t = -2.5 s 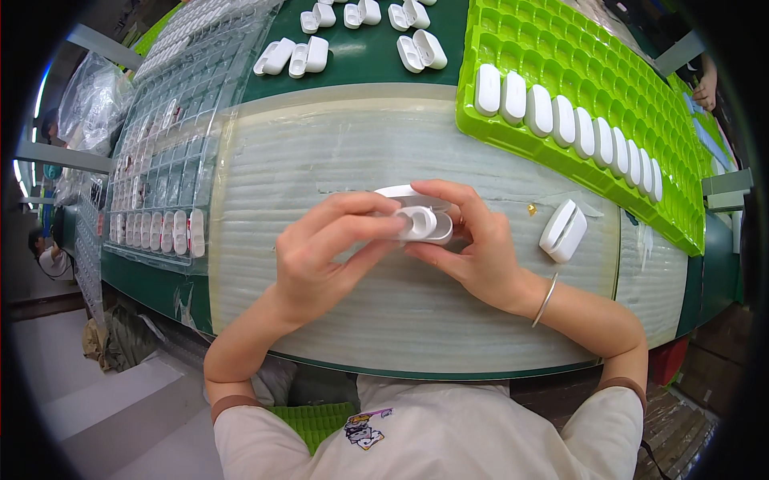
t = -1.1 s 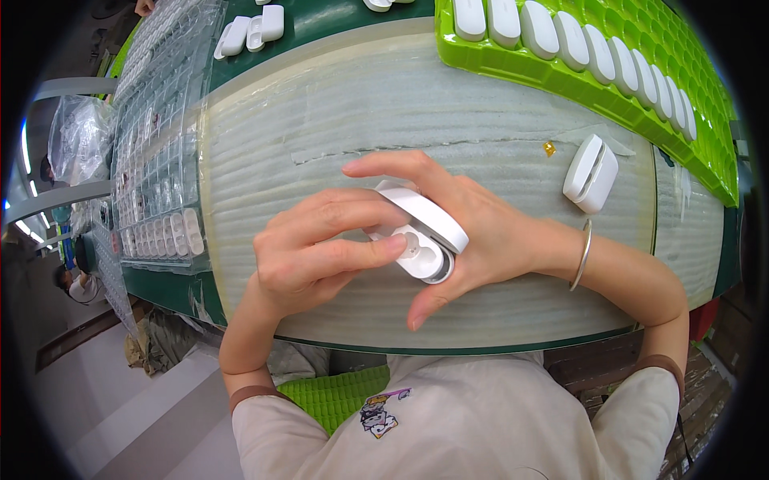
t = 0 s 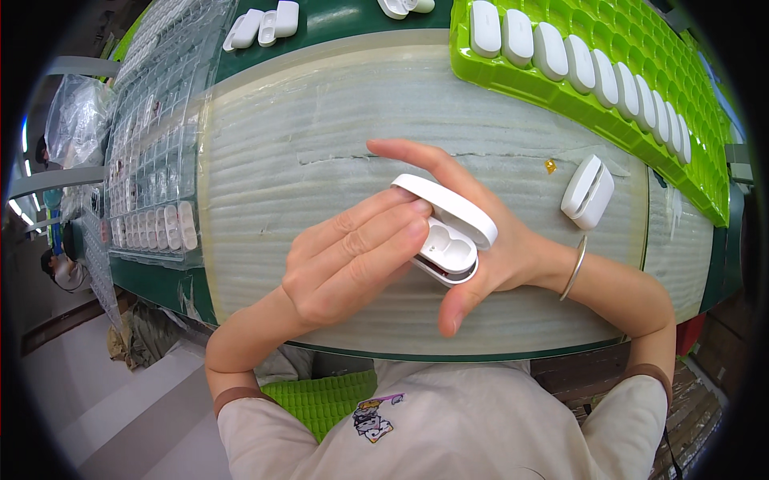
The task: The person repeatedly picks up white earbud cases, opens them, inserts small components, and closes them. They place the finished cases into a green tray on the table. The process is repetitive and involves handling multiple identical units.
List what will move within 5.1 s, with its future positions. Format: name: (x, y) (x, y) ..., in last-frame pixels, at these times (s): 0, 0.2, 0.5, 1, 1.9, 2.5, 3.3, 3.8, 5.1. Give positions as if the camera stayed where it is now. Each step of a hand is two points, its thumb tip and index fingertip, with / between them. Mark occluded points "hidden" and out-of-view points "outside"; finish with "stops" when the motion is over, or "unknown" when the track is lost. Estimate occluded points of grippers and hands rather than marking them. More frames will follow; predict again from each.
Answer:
white earbud case: (447, 230) (447, 232) (444, 235) (419, 222) (373, 225) (382, 223) (393, 181) (390, 252) (396, 283)
white earbud case insert: (442, 246) (444, 253) (433, 251) (437, 211) (372, 194) (378, 192) (419, 182) (421, 269) (416, 291)
left hand: (404, 243)/(421, 218) (399, 249)/(422, 230) (411, 245)/(414, 223) (393, 226)/(394, 198) (417, 231)/(373, 227) (424, 234)/(383, 227) (394, 200)/(351, 203) (389, 348)/(303, 287) (319, 281)/(269, 245)
right hand: (458, 362)/(375, 146) (458, 364)/(378, 147) (474, 368)/(372, 151) (445, 290)/(402, 109) (383, 140)/(393, 184) (375, 146)/(398, 194) (415, 221)/(416, 113) (420, 296)/(413, 210) (429, 291)/(409, 269)

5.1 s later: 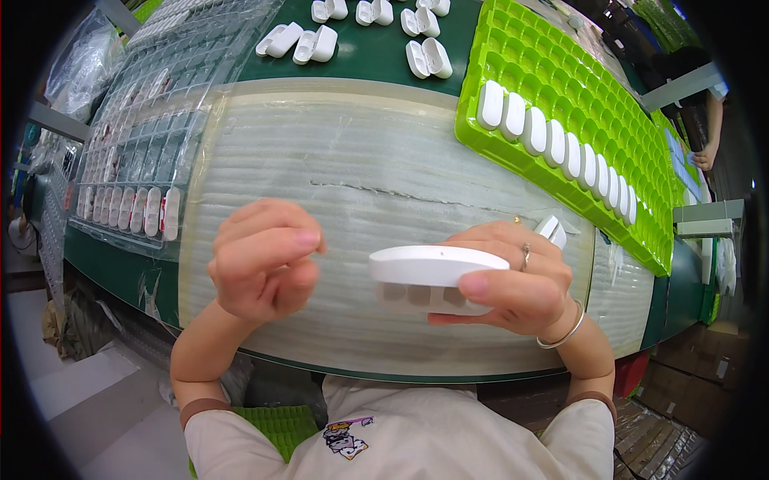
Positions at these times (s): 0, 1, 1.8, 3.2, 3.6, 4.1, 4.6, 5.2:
white earbud case: (435, 278) (504, 130) (497, 67) stops
white earbud case: (428, 59) (428, 59) (428, 59) (412, 228) (426, 222) (447, 276) (446, 274) (441, 271)
white earbud case insert: hidden hidden hidden (400, 196) (411, 244) (416, 306) (414, 295) (422, 294)
left hand: (350, 280)/(317, 239) (345, 193)/(340, 142) (115, 157)/(108, 158) (379, 225)/(385, 199) (376, 251)/(402, 236) (383, 289)/(411, 287) (386, 289)/(419, 282) (383, 289)/(422, 277)
right hand: (430, 302)/(441, 271) (514, 143)/(507, 113) (490, 49)/(472, 37) (404, 248)/(418, 192) (419, 256)/(431, 216) (415, 348)/(396, 186) (413, 357)/(397, 183) (411, 363)/(394, 186)

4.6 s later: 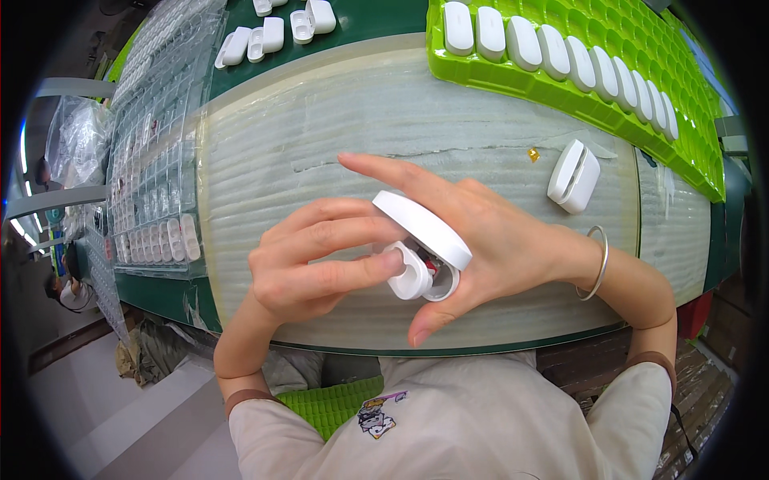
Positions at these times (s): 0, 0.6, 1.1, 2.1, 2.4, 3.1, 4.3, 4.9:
white earbud case: (429, 242) (425, 239) (435, 228) (358, 183) (348, 211) (349, 214) (382, 208) (362, 145)
white earbud case insert: (406, 270) (419, 266) (431, 245) (336, 164) hidden hidden hidden (349, 149)
left hand: (379, 267)/(403, 256) (378, 266)/(408, 248) (403, 241)/(406, 217) (382, 209)/(330, 203) (392, 218)/(340, 234) (372, 216)/(337, 228) (401, 231)/(369, 183) (368, 184)/(334, 182)
right hand: (414, 339)/(352, 151) (412, 346)/(355, 154) (431, 367)/(373, 139) (333, 102)/(357, 163) (318, 143)/(362, 169) (306, 167)/(351, 169) (346, 150)/(369, 189) (349, 134)/(347, 125)

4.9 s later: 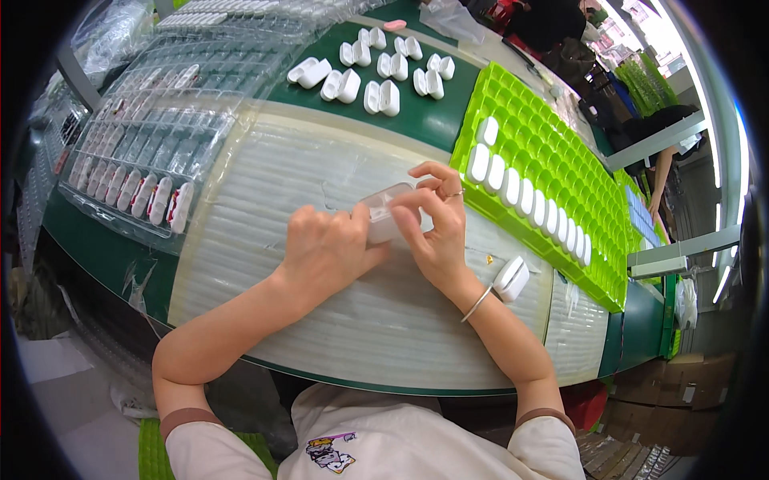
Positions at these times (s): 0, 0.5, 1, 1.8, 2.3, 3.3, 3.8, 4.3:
white earbud case: (488, 131) (488, 131) (488, 131) (488, 131) (488, 131) (488, 131) (491, 132) (383, 207)
white earbud case: (389, 214) (388, 202) (391, 200) (374, 214) (373, 207) (505, 143) stops
left hand: (374, 244)/(354, 231) (363, 216)/(357, 186) (376, 229)/(396, 203) (324, 197)/(315, 179) (344, 189)/(351, 171) (352, 186)/(351, 180) (358, 187)/(355, 178) (402, 237)/(371, 172)
right hand: (398, 203)/(398, 196) (380, 225)/(414, 159) (383, 223)/(416, 162) (365, 240)/(400, 182) (371, 225)/(388, 177) (511, 136)/(495, 117) (497, 141)/(491, 123) (364, 220)/(391, 194)

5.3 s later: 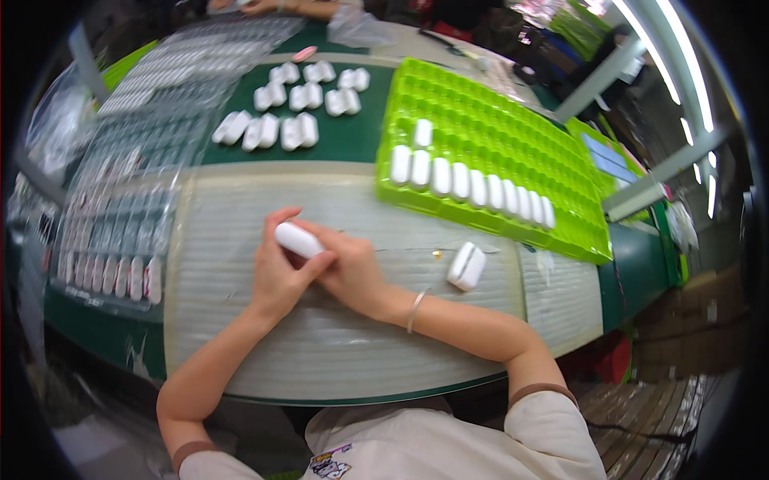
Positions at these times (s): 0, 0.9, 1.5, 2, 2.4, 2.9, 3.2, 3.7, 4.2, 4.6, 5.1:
white earbud case: (300, 241) (284, 217) (319, 177) (314, 183) (317, 184) (319, 185) (318, 186) (323, 185) (322, 189) (328, 187) (328, 187)
left hand: (315, 237)/(304, 214) (250, 194)/(272, 212) (284, 150)/(306, 166) (283, 153)/(305, 168) (287, 153)/(308, 172) (288, 154)/(310, 176) (288, 154)/(308, 176) (292, 154)/(311, 176) (294, 159)/(313, 182) (297, 157)/(318, 179) (300, 157)/(318, 180)
right hand: (303, 260)/(298, 221) (606, 150)/(624, 135) (611, 145)/(626, 147) (609, 144)/(624, 143) (607, 140)/(622, 136) (603, 120)/(614, 115) (601, 122)/(613, 117) (611, 142)/(623, 141) (612, 153)/(624, 152) stops

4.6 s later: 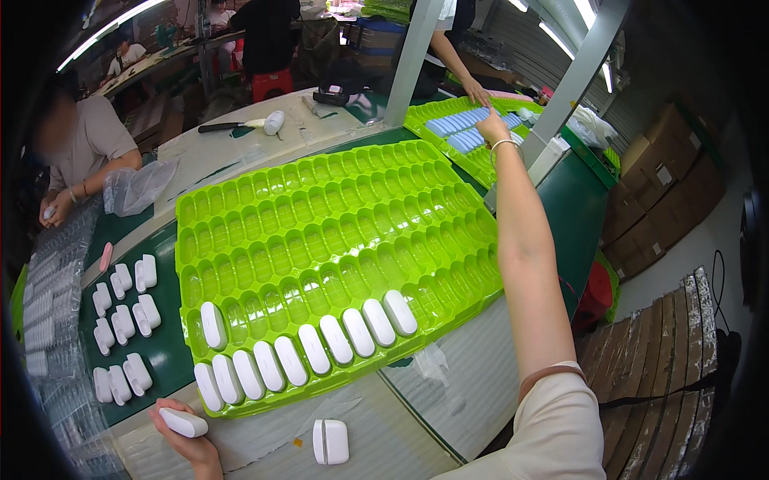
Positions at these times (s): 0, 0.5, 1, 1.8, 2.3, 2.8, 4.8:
white earbud case: (184, 422) (183, 427) (185, 423) (184, 422) (184, 422) (182, 425) (193, 459)
left hand: (149, 409)/(175, 413) (149, 415)/(176, 415) (153, 410)/(172, 412) (151, 408)/(170, 409) (152, 407)/(172, 409) (153, 409)/(171, 411) (174, 457)/(182, 448)
right hand: (478, 124)/(491, 109) (475, 121)/(489, 106) (475, 120)/(489, 105) (474, 125)/(488, 109) (479, 122)/(494, 102) (479, 123)/(491, 100) (198, 473)/(177, 448)

